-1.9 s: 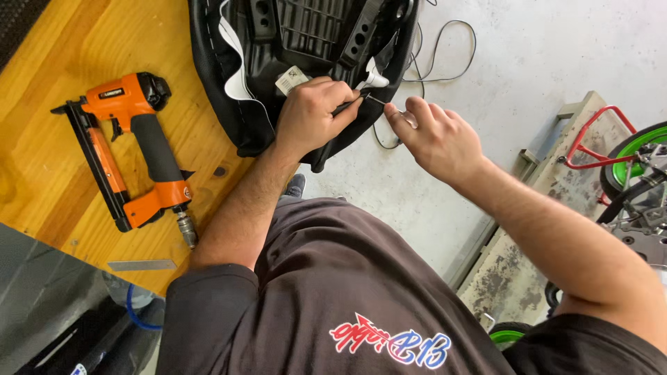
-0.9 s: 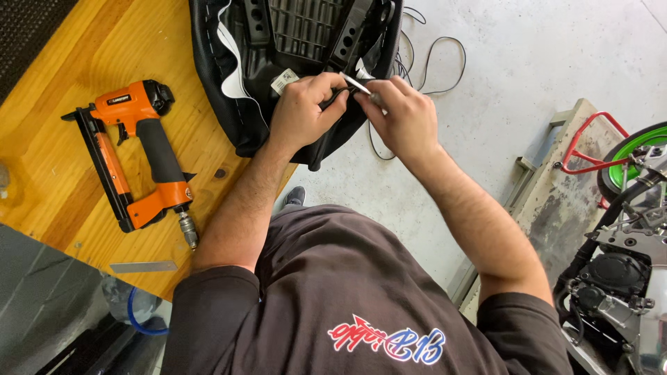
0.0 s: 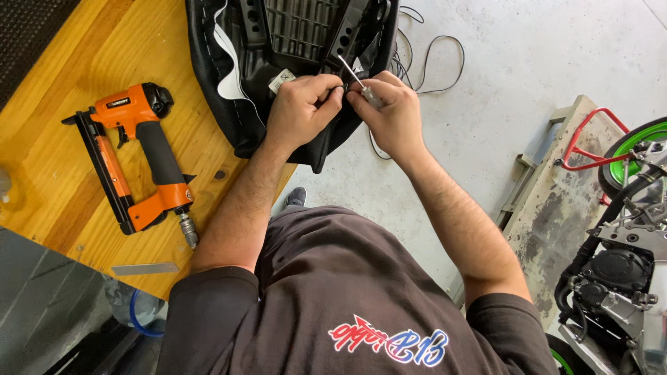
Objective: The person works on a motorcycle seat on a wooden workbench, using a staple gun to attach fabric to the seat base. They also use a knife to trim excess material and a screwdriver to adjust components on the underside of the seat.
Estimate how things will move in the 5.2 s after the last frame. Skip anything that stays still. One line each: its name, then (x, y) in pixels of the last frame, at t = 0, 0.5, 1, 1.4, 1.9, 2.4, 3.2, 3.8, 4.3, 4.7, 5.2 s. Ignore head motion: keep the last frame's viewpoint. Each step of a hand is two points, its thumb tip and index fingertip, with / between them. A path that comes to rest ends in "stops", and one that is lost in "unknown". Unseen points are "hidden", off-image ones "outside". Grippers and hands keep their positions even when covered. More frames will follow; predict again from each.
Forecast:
small clear-handled screwdriver: (365, 90) (391, 76) (389, 81) (381, 94) (380, 99) (389, 81) (390, 81) (376, 111) (379, 114) (373, 104) (374, 119)
left hand: (340, 94)/(344, 92) (330, 84)/(328, 81) (349, 116)/(330, 85) (341, 103)/(328, 98) (354, 87)/(325, 103) (355, 84)/(328, 107) (357, 81)/(351, 83) (358, 78)/(337, 81) (348, 97)/(328, 107) (349, 97)/(325, 101) (345, 106)/(320, 98)
right hand: (347, 100)/(352, 93) (361, 108)/(392, 64) (354, 93)/(371, 86) (348, 108)/(364, 101) (347, 110)/(362, 95) (365, 87)/(371, 89) (368, 83)/(375, 91) (350, 115)/(359, 120) (358, 115)/(363, 128) (356, 111)/(373, 122) (365, 131)/(372, 135)

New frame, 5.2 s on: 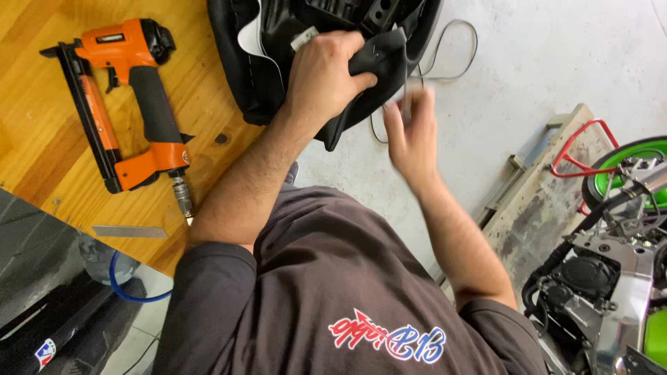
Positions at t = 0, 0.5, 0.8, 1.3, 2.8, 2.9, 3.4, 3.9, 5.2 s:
orange pneumatic staple gun: (130, 100) (130, 100) (130, 100) (130, 100) (252, 282) (269, 272) (409, 203) (582, 199) (369, 134)
black motorcycle seat: (318, 36) (330, 21) (338, 9) (334, 19) (351, 30) (357, 28) (350, 21) (338, 19) (335, 42)
small clear-handled screwdriver: (405, 102) (271, 129) (202, 143) hidden hidden hidden hidden (196, 119) (196, 119)
left hand: (375, 83)/(350, 70) (377, 87)/(350, 76) (376, 90)/(350, 79) (373, 92)/(347, 84) (382, 105)/(362, 84) (385, 108)/(363, 86) (377, 101)/(352, 81) (370, 95)/(352, 82) (376, 98)/(358, 87)
right hand: (394, 114)/(400, 119) (260, 190)/(253, 185) (225, 157)/(243, 162) (214, 144)/(230, 138) (244, 302)/(219, 270) (279, 300)/(259, 270) (406, 238)/(396, 203) (583, 217)/(562, 163) (402, 191)/(396, 150)

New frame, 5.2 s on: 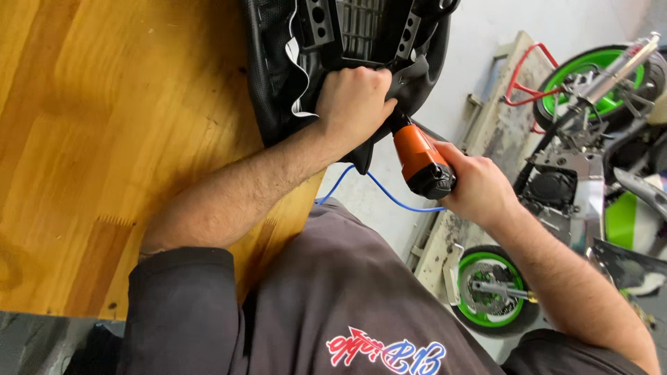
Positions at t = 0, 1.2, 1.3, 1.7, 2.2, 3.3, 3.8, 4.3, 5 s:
orange pneumatic staple gun: (422, 158) (410, 155) (407, 154) (405, 156) (443, 185) (472, 115) (464, 108) (491, 127) (470, 103)
black motorcycle seat: (344, 57) (336, 77) (335, 76) (330, 82) (335, 69) (333, 44) (341, 45) (346, 36) (329, 51)
left hand: (396, 106)/(377, 99) (394, 98)/(380, 95) (393, 98)/(380, 96) (394, 101)/(377, 96) (424, 100)/(383, 96) (403, 92)/(384, 103) (427, 88)/(407, 88) (414, 77)/(398, 89) (403, 90)/(386, 101)
right hand: (446, 192)/(428, 154) (429, 195)/(423, 159) (426, 194)/(421, 159) (423, 194)/(419, 162) (429, 210)/(438, 176) (489, 156)/(468, 121) (484, 154)/(464, 113) (489, 165)/(474, 130) (492, 153)/(476, 117)

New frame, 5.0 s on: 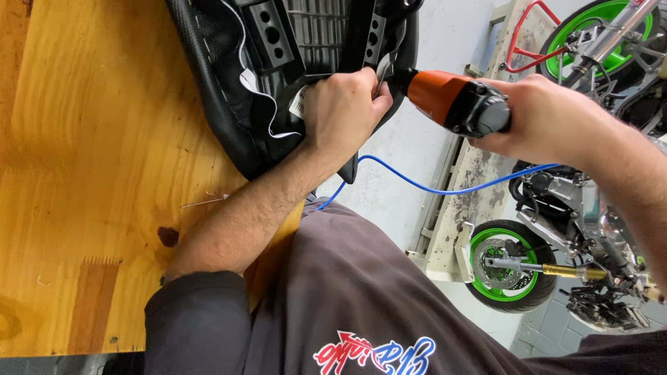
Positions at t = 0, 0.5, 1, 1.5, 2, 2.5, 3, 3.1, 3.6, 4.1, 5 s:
orange pneumatic staple gun: (453, 101) (456, 117) (438, 127) (438, 116) (432, 120) (421, 112) (466, 238) (457, 258) (563, 349) (354, 362) (76, 236)
black motorcycle seat: (297, 60) (297, 61) (296, 67) (291, 99) (283, 110) (286, 81) outside (333, 5) (371, 15) stops
left hand: (385, 88)/(368, 101) (392, 73)/(372, 92) (389, 97)/(372, 93) (381, 90)/(368, 94) (383, 91)/(362, 102) (394, 86)/(371, 100) (387, 88)/(370, 89) (390, 94)/(370, 82) (344, 262)/(335, 202) outside/(215, 340) (17, 252)/(43, 298)
right hand: (485, 147)/(466, 108) (478, 159)/(457, 115) (468, 160)/(446, 129) (457, 156)/(464, 137) (452, 158)/(454, 138) (434, 150)/(445, 138) (454, 263)/(452, 224) (450, 273)/(444, 233) (472, 312)/(460, 277) (418, 286)/(359, 204) (418, 195)/(412, 199)

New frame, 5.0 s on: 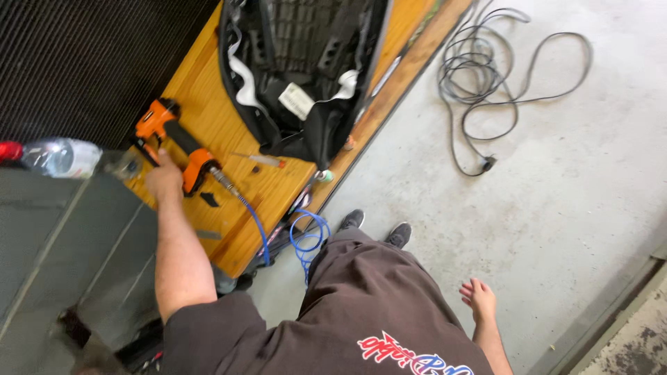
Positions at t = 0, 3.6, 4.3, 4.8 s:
orange pneumatic staple gun: (175, 146) (164, 170) stops
silver snap-off knife blade: (207, 234) (207, 234) (207, 234) (298, 225)
left hand: (160, 148)/(163, 181) (185, 228)/(177, 228) (278, 234)/(230, 228) (342, 253)/(344, 250)

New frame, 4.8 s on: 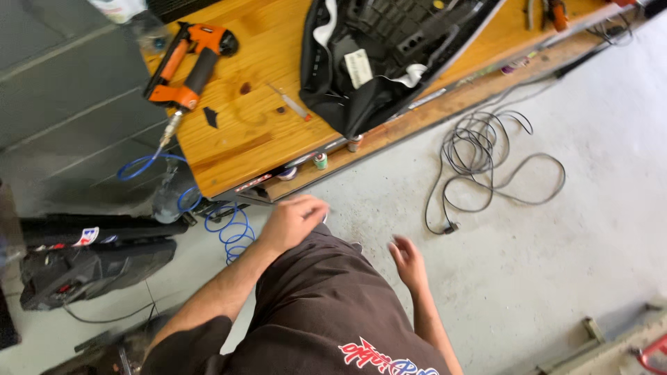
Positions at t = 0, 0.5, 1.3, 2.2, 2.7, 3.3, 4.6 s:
silver snap-off knife blade: (292, 179) (365, 213) (395, 158) (389, 118) (390, 114) (390, 110) (395, 110)
left hand: (325, 215)/(327, 214) (382, 178)/(383, 167) (392, 75)/(394, 83) (389, 82)/(392, 88) (399, 84)/(400, 89) (394, 87)/(394, 91) (386, 94)/(389, 93)
right hand: (391, 253)/(394, 243) (365, 218)/(365, 219) (388, 133)/(385, 128) (390, 96)/(395, 96) (396, 100)/(400, 98) stops

